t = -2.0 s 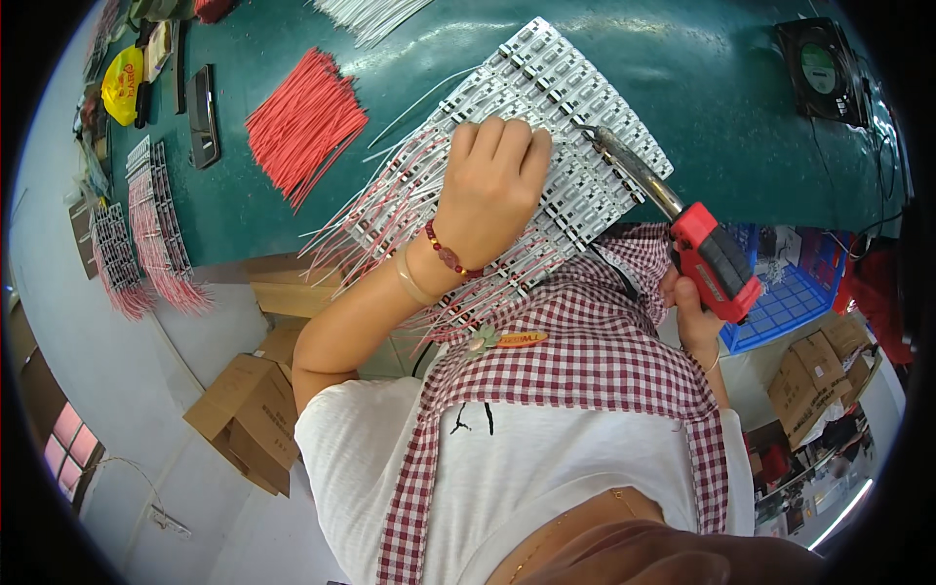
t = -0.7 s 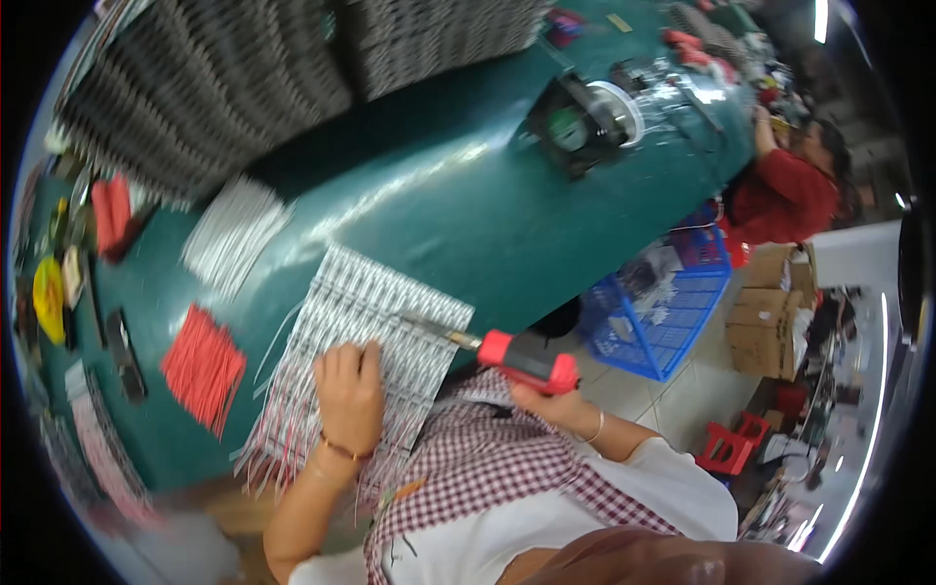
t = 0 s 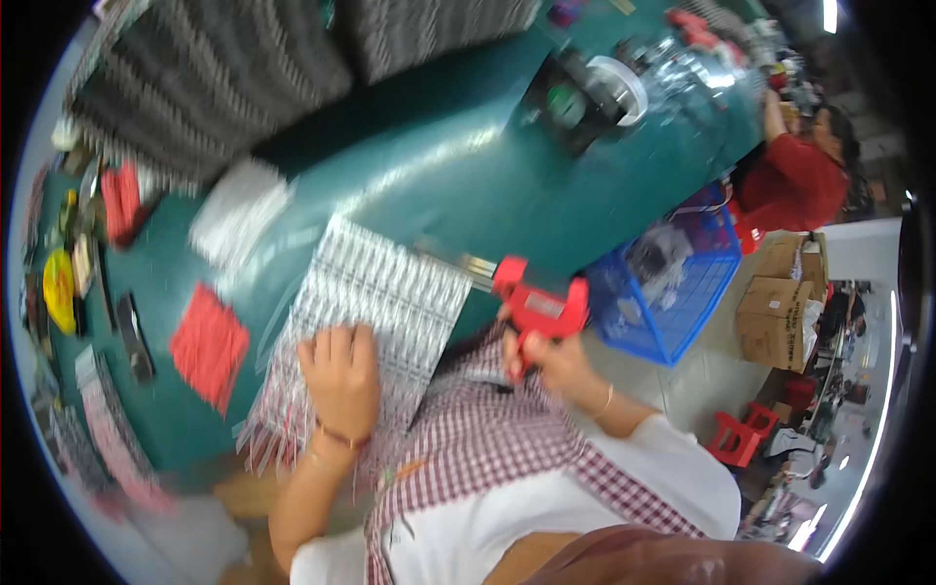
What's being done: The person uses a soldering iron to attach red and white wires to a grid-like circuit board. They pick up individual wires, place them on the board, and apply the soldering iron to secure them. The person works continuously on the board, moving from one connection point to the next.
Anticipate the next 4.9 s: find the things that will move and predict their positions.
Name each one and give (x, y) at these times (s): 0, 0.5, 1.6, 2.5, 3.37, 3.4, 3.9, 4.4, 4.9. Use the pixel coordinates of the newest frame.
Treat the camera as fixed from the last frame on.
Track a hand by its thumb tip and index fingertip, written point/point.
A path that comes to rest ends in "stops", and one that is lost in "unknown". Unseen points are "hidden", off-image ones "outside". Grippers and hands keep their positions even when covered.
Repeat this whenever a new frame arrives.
red and black soldering gun: (526, 295) (539, 327) (549, 338) (555, 343) (556, 350) (556, 351) (563, 349) (569, 339) (560, 350)
small bunch of white wires: hidden (391, 325) (400, 323) (405, 322) (414, 329) (414, 329) (413, 328) (348, 400) (422, 331)
left hand: (365, 345)/(367, 331) (377, 345)/(383, 326) (388, 349)/(393, 325) (394, 349)/(398, 328) (402, 351)/(408, 333) (403, 351)/(408, 333) (402, 351)/(406, 334) (342, 423)/(342, 402) (410, 352)/(416, 338)
right hand: (528, 337)/(505, 312) (535, 364)/(524, 338) (541, 379)/(533, 360) (545, 383)/(538, 365) (546, 385)/(542, 374) (545, 385)/(541, 374) (550, 385)/(544, 371) (556, 378)/(550, 366) (550, 387)/(544, 378)

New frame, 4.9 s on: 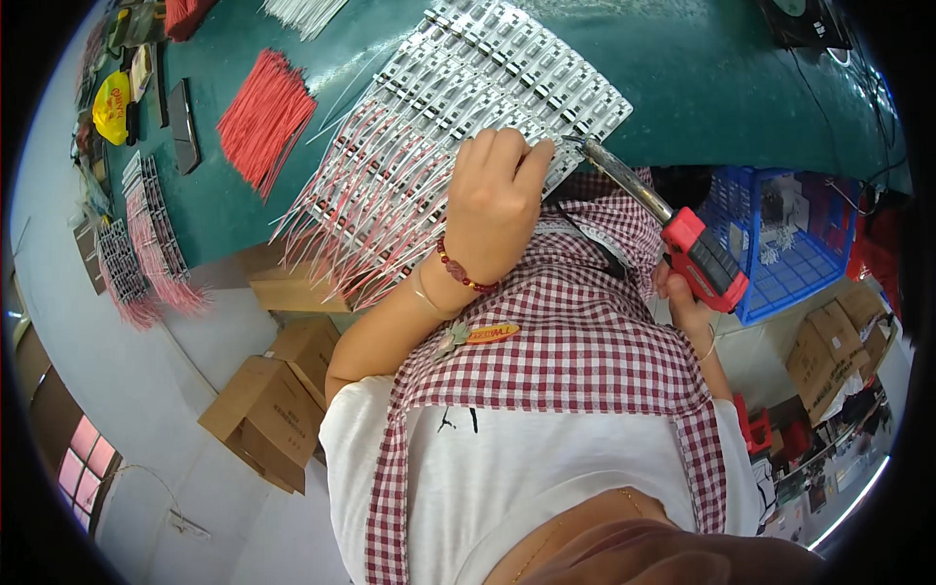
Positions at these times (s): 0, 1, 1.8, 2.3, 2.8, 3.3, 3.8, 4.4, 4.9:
red and black soldering gun: (690, 243) (684, 251) (686, 260) (692, 264) (678, 235) (687, 239) (736, 209) (746, 172) (717, 156)
left hand: (532, 163)/(548, 149) (531, 165)/(548, 148) (543, 171)/(557, 157) (545, 169)/(554, 158) (525, 137)/(524, 135) (527, 137)/(525, 136) (495, 134)/(494, 122) (272, 74)/(269, 64) (264, 77)/(265, 79)
right hand: (662, 279)/(660, 265) (654, 283)/(657, 267) (654, 288)/(657, 275) (660, 291)/(658, 279) (641, 270)/(641, 255) (652, 272)/(650, 259) (716, 246)/(699, 200) (726, 206)/(710, 167) (698, 195)/(690, 161)

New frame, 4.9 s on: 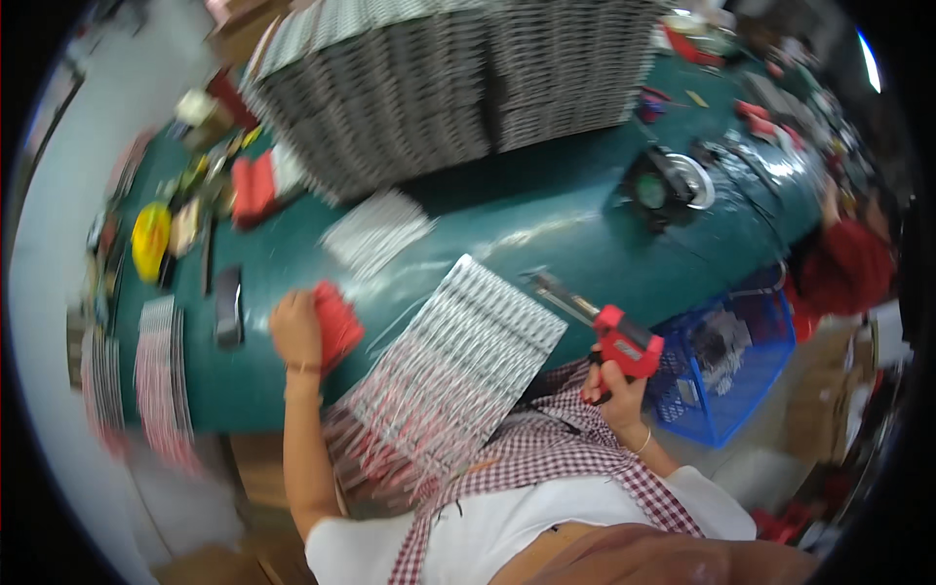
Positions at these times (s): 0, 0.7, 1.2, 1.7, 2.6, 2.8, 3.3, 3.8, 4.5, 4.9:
red and black soldering gun: (616, 333) (611, 333) (612, 325) (614, 322) (557, 314) (563, 313) (562, 320) (561, 321) (572, 326) (572, 327)
small bunch of red wires: hidden (298, 293) (332, 294) (345, 287) (523, 366) (522, 368) (528, 368) (529, 374) stops
left hand: (310, 297)/(309, 298) (296, 297)/(296, 291) (314, 282)/(323, 271) (338, 285)/(345, 276) (508, 369)/(522, 360) (507, 376)/(519, 366) (520, 376)/(524, 370) (523, 376)/(526, 370) (531, 377)/(531, 370) (525, 381)/(527, 374)
right hand: (609, 361)/(601, 344) (602, 362)/(593, 349) (606, 356)/(596, 340) (606, 351)/(594, 337) (540, 364)/(542, 353) (551, 360)/(544, 358) (539, 372)/(542, 354) (536, 374)/(540, 363) (539, 375)/(545, 369) (545, 376)/(551, 357)

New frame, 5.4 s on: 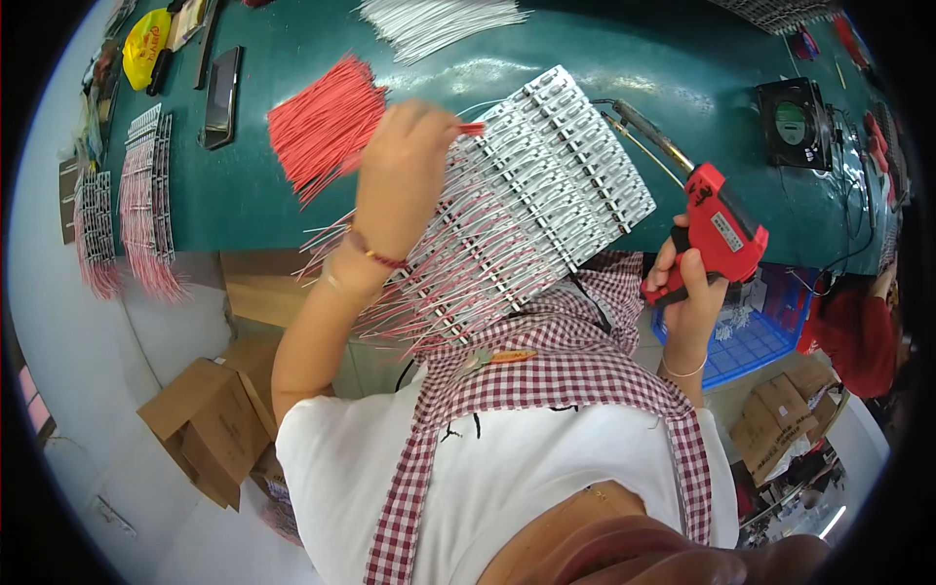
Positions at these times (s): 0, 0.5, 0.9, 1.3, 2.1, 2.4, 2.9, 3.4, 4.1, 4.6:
red and black soldering gun: (714, 208) (658, 186) (653, 189) (659, 191) (674, 199) (664, 211) (657, 217) (666, 223) (664, 218) (667, 230)
small bunch of red wires: (464, 130) (517, 118) (515, 118) (514, 118) (513, 116) (524, 128) (525, 129) (523, 128) (523, 130) (532, 133)
left hand: (449, 138)/(459, 126) (487, 135)/(511, 114) (490, 136)/(508, 115) (492, 137)/(510, 114) (492, 130)/(504, 112) (506, 146)/(521, 123) (505, 147)/(519, 125) (498, 146)/(516, 123) (502, 146)/(518, 125) (505, 154)/(523, 128)
right hand: (689, 249)/(681, 217) (635, 230)/(639, 218) (626, 237)/(637, 219) (627, 241)/(637, 221) (643, 240)/(651, 215) (637, 248)/(645, 226) (627, 259)/(632, 240) (632, 266)/(640, 245) (627, 259)/(634, 239) (632, 267)/(635, 249)

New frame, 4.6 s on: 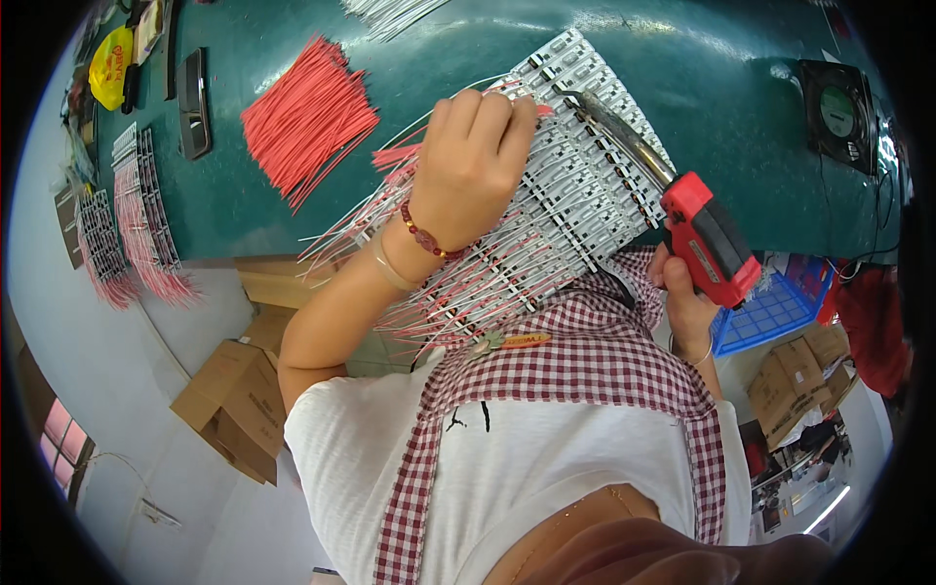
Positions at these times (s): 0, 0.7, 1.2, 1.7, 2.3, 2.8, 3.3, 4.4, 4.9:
red and black soldering gun: (698, 219) (684, 226) (693, 223) (694, 229) (685, 232) (692, 231) (694, 241) (688, 244) (693, 249)
small bunch of red wires: (541, 110) (542, 116) (543, 114) (554, 123) (552, 126) (550, 126) (560, 136) stops
left hand: (511, 135)/(530, 104) (522, 139)/(527, 114) (523, 137)/(525, 120) (522, 145)/(543, 116) (525, 149)/(545, 121) (528, 147)/(544, 120) (533, 157)/(554, 129) stops
right hand: (658, 260)/(662, 236) (643, 261)/(652, 244) (653, 263)/(655, 242) (655, 267)/(659, 245) (648, 267)/(654, 251) (655, 269)/(661, 243) (659, 276)/(665, 247) (651, 278)/(656, 256) (659, 285)/(663, 257)

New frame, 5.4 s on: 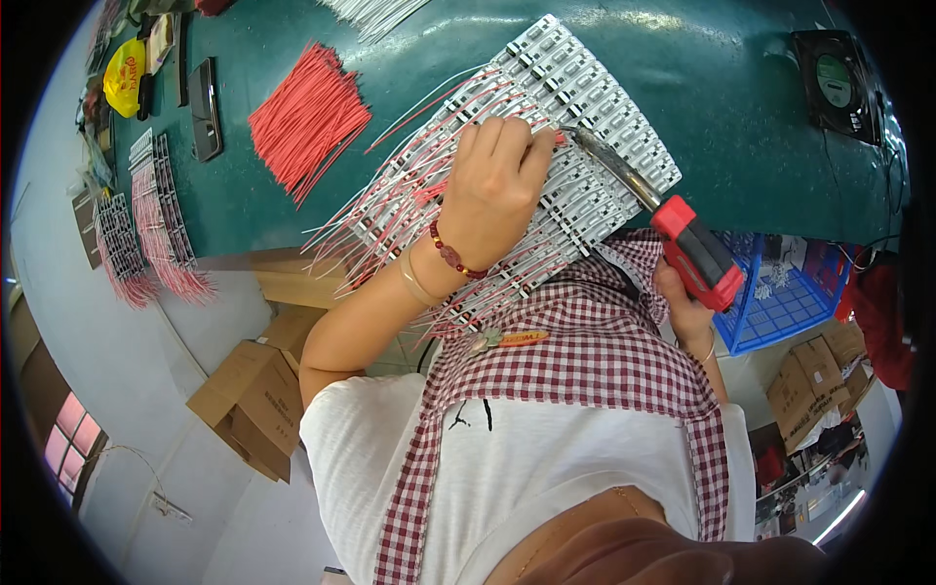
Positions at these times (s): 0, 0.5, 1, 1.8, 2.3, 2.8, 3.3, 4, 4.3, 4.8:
red and black soldering gun: (683, 235) (702, 243) (687, 250) (690, 260) (707, 264) (691, 267) (693, 268) (695, 276) (692, 276) (702, 280)
small bunch of red wires: (559, 137) (558, 135) (568, 147) (577, 158) (575, 155) (584, 166) (584, 167) (588, 178) stops
left hand: (533, 160)/(551, 134) (533, 155)/(552, 130) (541, 168)/(562, 145) (554, 183)/(564, 158) (549, 175)/(568, 153) (564, 185)/(582, 168) (562, 187)/(580, 169) (563, 194)/(581, 175) stops
right hand: (654, 269)/(656, 258) (666, 282)/(667, 259) (659, 279)/(662, 270) (661, 291)/(665, 275) (674, 294)/(674, 278) (661, 297)/(667, 279) (662, 297)/(667, 280) (665, 304)/(667, 287) (661, 303)/(665, 287) (670, 305)/(670, 291)

